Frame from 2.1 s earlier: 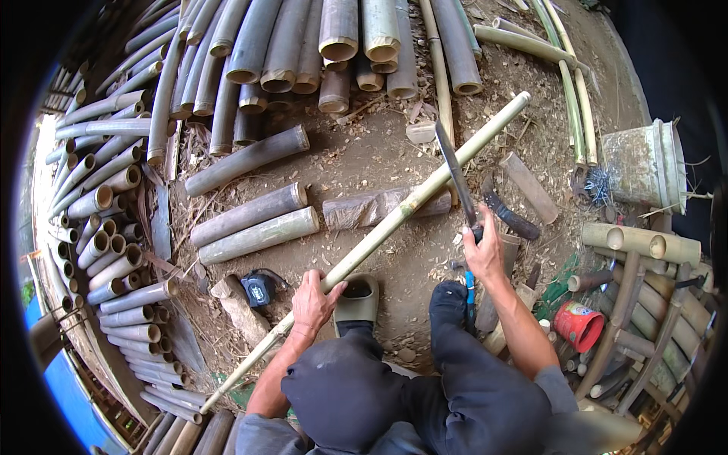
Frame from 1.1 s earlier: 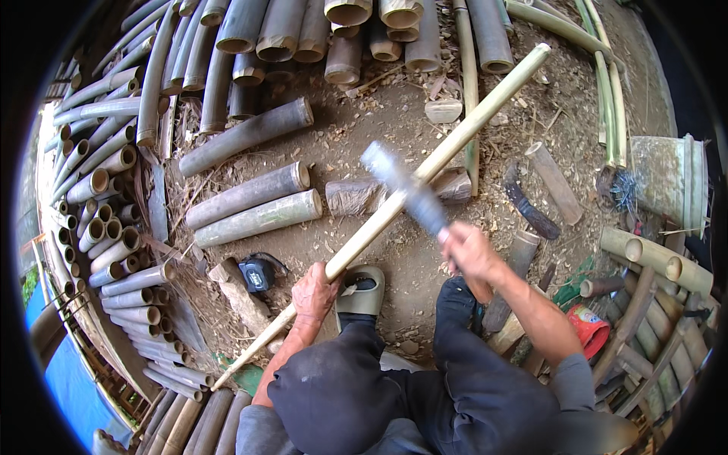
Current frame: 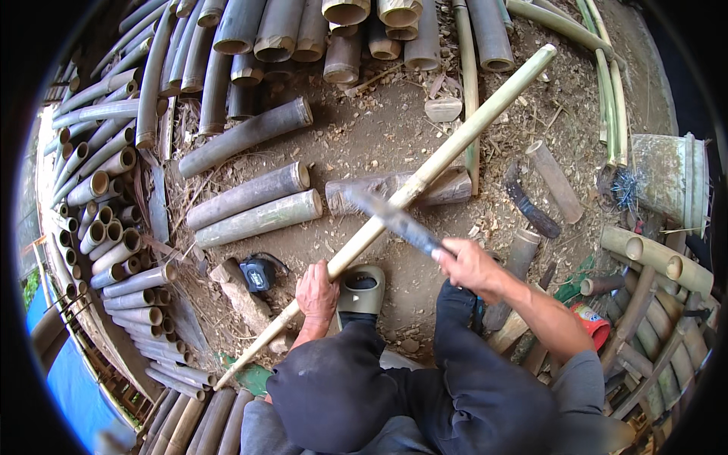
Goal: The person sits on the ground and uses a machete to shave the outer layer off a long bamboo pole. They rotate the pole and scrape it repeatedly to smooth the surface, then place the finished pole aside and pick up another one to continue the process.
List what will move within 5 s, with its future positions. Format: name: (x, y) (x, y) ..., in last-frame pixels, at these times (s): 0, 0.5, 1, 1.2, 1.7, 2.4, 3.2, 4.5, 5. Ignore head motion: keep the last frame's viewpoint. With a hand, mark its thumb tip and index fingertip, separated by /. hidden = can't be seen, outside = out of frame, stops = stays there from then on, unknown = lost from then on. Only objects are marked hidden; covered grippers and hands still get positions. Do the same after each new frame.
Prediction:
steel machete: (404, 226) (460, 172) (463, 166) (399, 253) (479, 167) (482, 169) (409, 222) (468, 172) (420, 211)
right hand: (435, 256)/(441, 262) (463, 212)/(461, 226) (471, 201)/(468, 217) (430, 274)/(442, 280) (468, 210)/(465, 221) (492, 204)/(488, 220) (440, 245)/(446, 256) (466, 209)/(461, 221) (451, 242)/(453, 253)

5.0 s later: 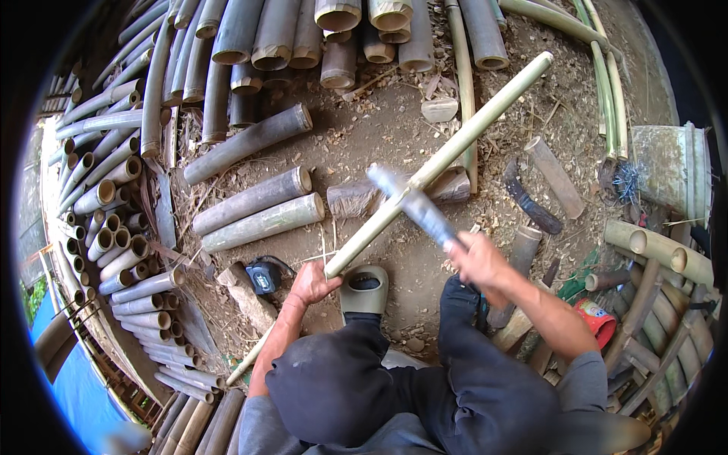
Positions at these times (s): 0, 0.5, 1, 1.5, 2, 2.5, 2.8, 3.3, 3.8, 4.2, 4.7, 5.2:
steel machete: (420, 209) (437, 191) (460, 170) (401, 250) (467, 170) (437, 183) (441, 177) (410, 239) (476, 164) (481, 162) (455, 169) (400, 255)
right hand: (451, 239)/(454, 250) (456, 231)/(458, 243) (466, 214)/(467, 227) (438, 257)/(446, 264) (470, 214)/(467, 226) (455, 223)/(456, 235) (461, 220)/(458, 230) (441, 264)/(450, 271) (477, 201)/(473, 214) (489, 191)/(489, 208) (466, 210)/(465, 222) (431, 280)/(441, 283)

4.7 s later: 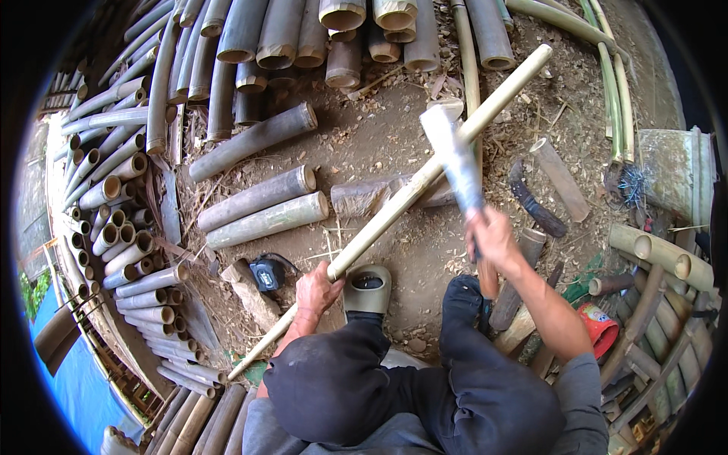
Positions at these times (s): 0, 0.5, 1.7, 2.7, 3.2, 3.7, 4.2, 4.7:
steel machete: (460, 172) (403, 256) (433, 205) (423, 217) (406, 250) (531, 184) hidden hidden
long pale green bamboo pole: (379, 224) (380, 222) (383, 220) (385, 225) (382, 222) (375, 243) (326, 274) (227, 250)
left hand: (343, 277)/(328, 270) (341, 279)/(329, 270) (339, 284)/(334, 286) (348, 275)/(326, 277) (350, 274)/(328, 273) (381, 259)/(357, 245) (374, 259)/(353, 241) (278, 241)/(264, 222)
right hand: (470, 213)/(469, 225) (434, 282)/(444, 286) (462, 235)/(464, 245) (451, 249)/(457, 260) (439, 271)/(447, 276) (529, 230)/(525, 234) (579, 257)/(602, 249) (568, 263)/(591, 253)

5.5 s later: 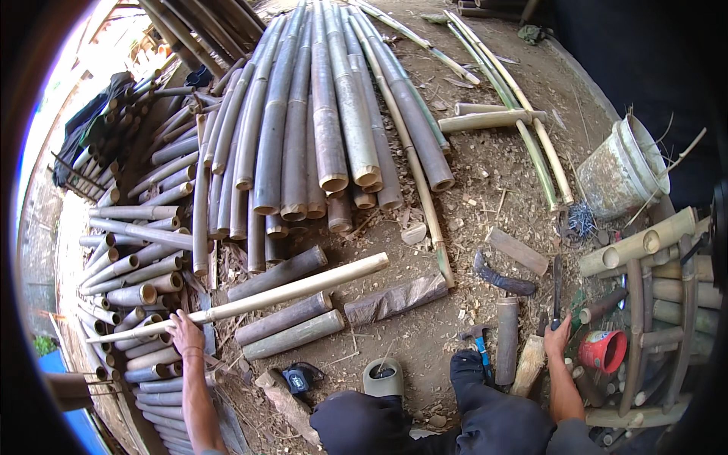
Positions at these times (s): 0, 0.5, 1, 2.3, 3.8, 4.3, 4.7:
steel machete: (557, 292) (553, 287) (549, 287) (554, 290) (447, 353) (438, 370) (463, 327)
long yellowish bamboo pole with nodes: (405, 136) (405, 136) (414, 127) (520, 180) (525, 233) stops
left hand: (188, 328)/(177, 311) (426, 273)/(412, 270) (446, 247)/(434, 243) (440, 306)/(427, 310) (450, 336)/(471, 351) (450, 340)/(471, 353) (454, 335)/(472, 346)
right hand: (549, 327)/(570, 309) (548, 322)/(566, 303) (545, 324)/(562, 306) (546, 327)/(550, 325) (496, 358)/(504, 346) (483, 382)/(500, 362) (489, 366)/(506, 349)

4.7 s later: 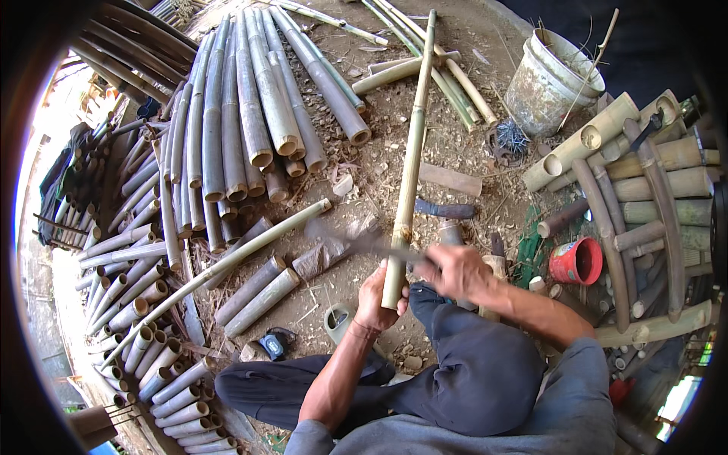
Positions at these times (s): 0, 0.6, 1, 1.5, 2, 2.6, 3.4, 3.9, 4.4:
steel machete: (378, 246) (386, 258) (418, 199) (368, 271) (395, 234) (371, 287) (373, 274) (370, 281) (364, 302)
left hand: (379, 259)/(401, 267) (380, 259)/(399, 267) (382, 261)/(402, 272) (385, 263)/(405, 273) stops
right hand: (414, 279)/(435, 263) (428, 267)/(446, 253) (439, 223)/(458, 233) (418, 290)/(438, 279) (433, 259)/(445, 259) (417, 291)/(434, 276) (419, 282)/(436, 271) (421, 275)/(435, 264) (415, 298)/(436, 283)

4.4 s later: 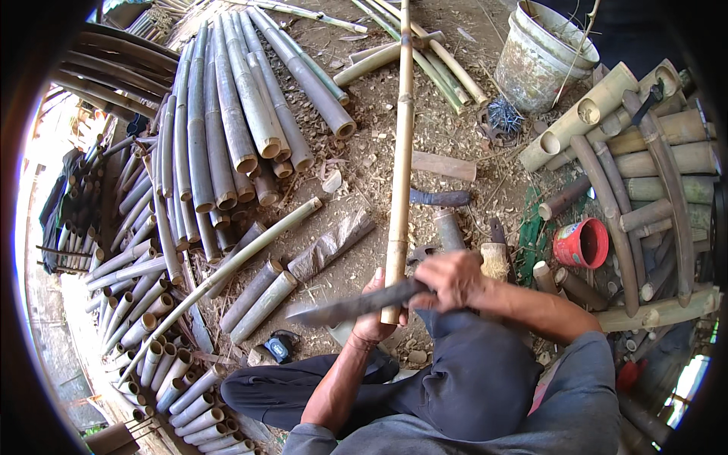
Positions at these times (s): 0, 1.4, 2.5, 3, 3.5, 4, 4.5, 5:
steel machete: (358, 305) (360, 288) (381, 200) (338, 213) (348, 202) (357, 186) (360, 193) (354, 213)
long yellowish bamboo pole with nodes: (404, 142) (405, 140) (366, 151) (353, 153) (358, 152) (359, 152) (362, 148) (366, 149)
left hand: (374, 269)/(400, 277) (375, 266)/(398, 264) (318, 288)/(348, 273) (309, 290)/(326, 286) (313, 292)/(332, 286) (318, 293)/(338, 287) (322, 289)/(339, 283) (324, 286)/(344, 285)
right hand: (411, 299)/(432, 280) (411, 280)/(430, 258) (422, 240)/(412, 240) (370, 242)/(375, 251) (372, 232)/(379, 242) (372, 215)/(376, 226) (381, 221)/(385, 232) (382, 239)/(387, 249)

